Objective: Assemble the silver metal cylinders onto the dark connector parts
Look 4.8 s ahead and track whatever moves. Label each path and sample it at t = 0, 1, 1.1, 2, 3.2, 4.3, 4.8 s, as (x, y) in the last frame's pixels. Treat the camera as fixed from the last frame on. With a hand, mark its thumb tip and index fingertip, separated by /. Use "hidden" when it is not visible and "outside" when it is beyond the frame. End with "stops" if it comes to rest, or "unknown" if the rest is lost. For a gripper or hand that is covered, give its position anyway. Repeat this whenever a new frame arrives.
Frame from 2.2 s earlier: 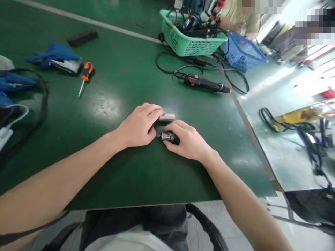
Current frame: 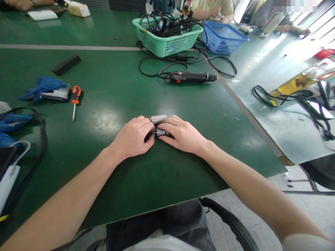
large silver metal cylinder: (159, 119) (159, 119) (159, 119) (159, 119) (159, 119) (159, 119) (158, 129)
small silver cylinder with black markings: (162, 132) (164, 132) (165, 131) (167, 131) hidden (225, 113) (225, 113)
dark connector part: (149, 135) (150, 133) (149, 132) (149, 132) (150, 133) (143, 129) (143, 129)
left hand: (152, 135)/(152, 135) (152, 133)/(151, 134) (152, 132)/(151, 133) (152, 132)/(151, 133) (158, 136)/(153, 134) (146, 129)/(145, 129) (146, 130)/(146, 129)
right hand: (161, 137)/(157, 131) (163, 136)/(159, 132) (163, 136)/(159, 132) (165, 135)/(161, 130) (197, 124)/(188, 119) (170, 126)/(161, 114) (151, 133)/(148, 129)

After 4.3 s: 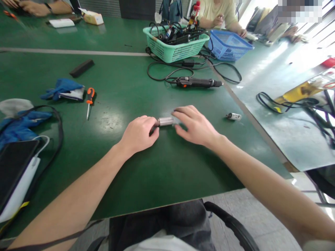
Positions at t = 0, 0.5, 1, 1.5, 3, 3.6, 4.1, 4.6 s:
large silver metal cylinder: (165, 121) (166, 129) (166, 129) (167, 130) (168, 129) (169, 129) (168, 129) (197, 101)
right hand: (178, 126)/(171, 115) (160, 133)/(158, 128) (162, 133)/(158, 128) (163, 133)/(159, 128) (166, 133)/(161, 127) (166, 133)/(161, 128) (166, 133)/(159, 127) (199, 104)/(192, 102)

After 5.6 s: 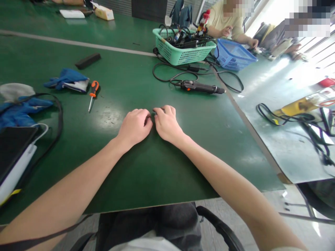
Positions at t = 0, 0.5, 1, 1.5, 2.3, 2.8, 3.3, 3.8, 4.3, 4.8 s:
large silver metal cylinder: (159, 112) (163, 113) (165, 113) (164, 117) stops
small silver cylinder with black markings: hidden (162, 120) (168, 124) (168, 127) (169, 130) stops
dark connector part: (147, 119) (150, 120) (157, 123) (156, 129) stops
left hand: (149, 119)/(149, 121) (153, 121)/(154, 118) (153, 125)/(162, 116) (158, 129)/(159, 127) (160, 132)/(159, 134) stops
right hand: (158, 116)/(153, 110) (167, 119)/(162, 113) (168, 128)/(166, 125) (168, 132)/(167, 128) (167, 135)/(162, 131) stops

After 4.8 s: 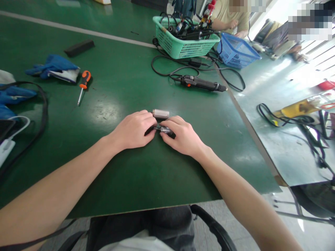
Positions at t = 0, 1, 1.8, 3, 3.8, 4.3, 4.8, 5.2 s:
large silver metal cylinder: (161, 114) (161, 114) (161, 114) (161, 114) (161, 127) stops
small silver cylinder with black markings: (166, 130) (167, 130) (175, 126) (226, 117) stops
left hand: (154, 129)/(154, 129) (154, 130)/(153, 131) (159, 132)/(153, 130) (147, 124)/(148, 126) (151, 126)/(152, 124) (151, 126)/(151, 126) stops
right hand: (163, 133)/(159, 129) (164, 133)/(159, 128) (179, 132)/(169, 129) (175, 119)/(172, 106) (157, 130)/(154, 123) stops

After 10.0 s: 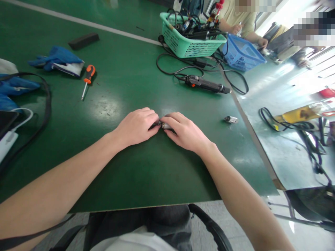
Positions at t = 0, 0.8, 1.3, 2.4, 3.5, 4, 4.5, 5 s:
large silver metal cylinder: (168, 126) (229, 113) (185, 113) (166, 113) (169, 114) (168, 113) (169, 117) (170, 116)
small silver cylinder with black markings: (231, 120) (229, 119) (184, 120) (164, 121) (170, 126) stops
left hand: (159, 125)/(154, 126) (155, 123)/(152, 127) (149, 122)/(153, 123) (154, 122)/(153, 123) (159, 127)/(159, 128) (159, 127)/(158, 128) (158, 127)/(158, 128) (154, 126)/(165, 118)
right hand: (167, 130)/(158, 124) (232, 114)/(226, 111) (190, 117)/(179, 112) (166, 125)/(164, 120) (169, 130)/(164, 116) (169, 131)/(165, 115) (169, 131)/(164, 121) (170, 129)/(166, 124)

